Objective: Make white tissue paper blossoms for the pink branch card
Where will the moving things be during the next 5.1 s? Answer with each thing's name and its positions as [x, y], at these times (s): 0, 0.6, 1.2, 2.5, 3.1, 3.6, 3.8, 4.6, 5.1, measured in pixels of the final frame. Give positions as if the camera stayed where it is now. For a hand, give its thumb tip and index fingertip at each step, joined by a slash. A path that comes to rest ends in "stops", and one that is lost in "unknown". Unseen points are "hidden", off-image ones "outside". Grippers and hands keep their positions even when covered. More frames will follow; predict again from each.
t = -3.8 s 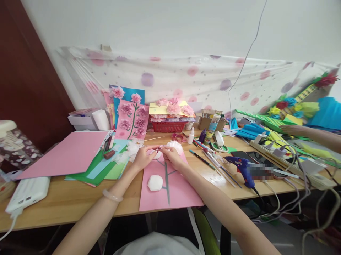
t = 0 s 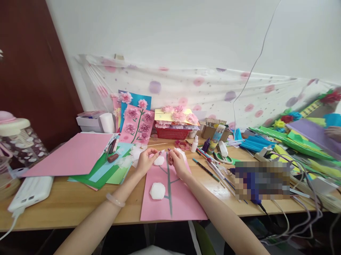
small white tissue petal piece: [163, 151] [163, 153] [163, 155] [157, 156] [161, 155] [161, 155] [162, 154] [157, 156] [161, 155]
left hand: [159, 152]/[157, 153] [160, 155]/[159, 156] [162, 157]/[160, 152] [153, 149]/[154, 153] [159, 155]/[161, 155] [158, 156]/[161, 153] [160, 156]/[161, 153] [155, 151]/[155, 152] [143, 147]/[144, 145]
right hand: [168, 150]/[170, 156] [165, 154]/[162, 157] [165, 156]/[165, 158] [162, 161]/[162, 164] [163, 157]/[162, 160] [162, 158]/[162, 160] stops

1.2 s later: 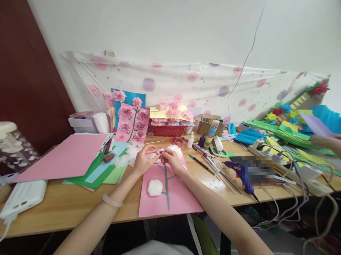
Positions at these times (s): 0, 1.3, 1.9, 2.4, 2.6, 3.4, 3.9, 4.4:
left hand: [158, 155]/[156, 150] [149, 147]/[150, 151] [155, 153]/[158, 153] [154, 154]/[157, 151] [156, 154]/[157, 151] [151, 149]/[151, 151] [139, 146]/[140, 144] [158, 155]/[159, 152]

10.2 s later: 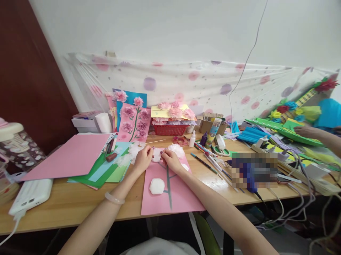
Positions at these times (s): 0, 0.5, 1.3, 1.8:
left hand: [153, 149]/[152, 155] [131, 146]/[131, 149] [134, 144]/[135, 143] [153, 156]/[153, 155]
right hand: [161, 153]/[162, 158] [162, 154]/[163, 158] [155, 136]/[153, 134] [172, 148]/[175, 152]

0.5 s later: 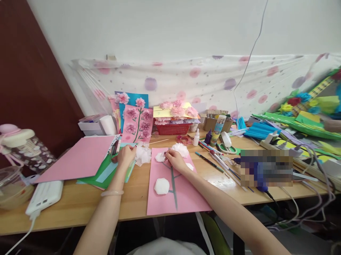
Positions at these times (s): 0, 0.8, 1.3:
left hand: [135, 147]/[135, 150] [137, 145]/[138, 144] [156, 156]/[156, 155]
right hand: [166, 154]/[166, 158] [158, 136]/[156, 135] [175, 148]/[179, 152]

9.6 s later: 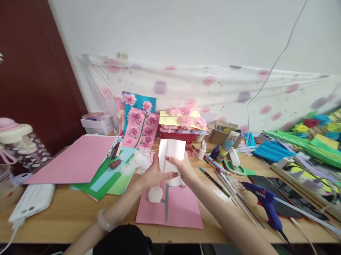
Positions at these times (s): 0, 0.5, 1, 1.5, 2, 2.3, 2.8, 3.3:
white tissue paper roll: [174, 161] [174, 167] [175, 164] [181, 165] [187, 165] [182, 165] [176, 171] [173, 160]
white tissue sheet: hidden [159, 158] [155, 156] [142, 173] [125, 196] stops
white tissue sheet: hidden hidden hidden hidden hidden hidden [155, 167] [141, 160]
left hand: [173, 169]/[166, 151] [149, 151]/[152, 146] [142, 153]/[144, 148] unknown
right hand: [170, 157]/[172, 149] [180, 155]/[173, 158] [177, 156]/[172, 154] unknown

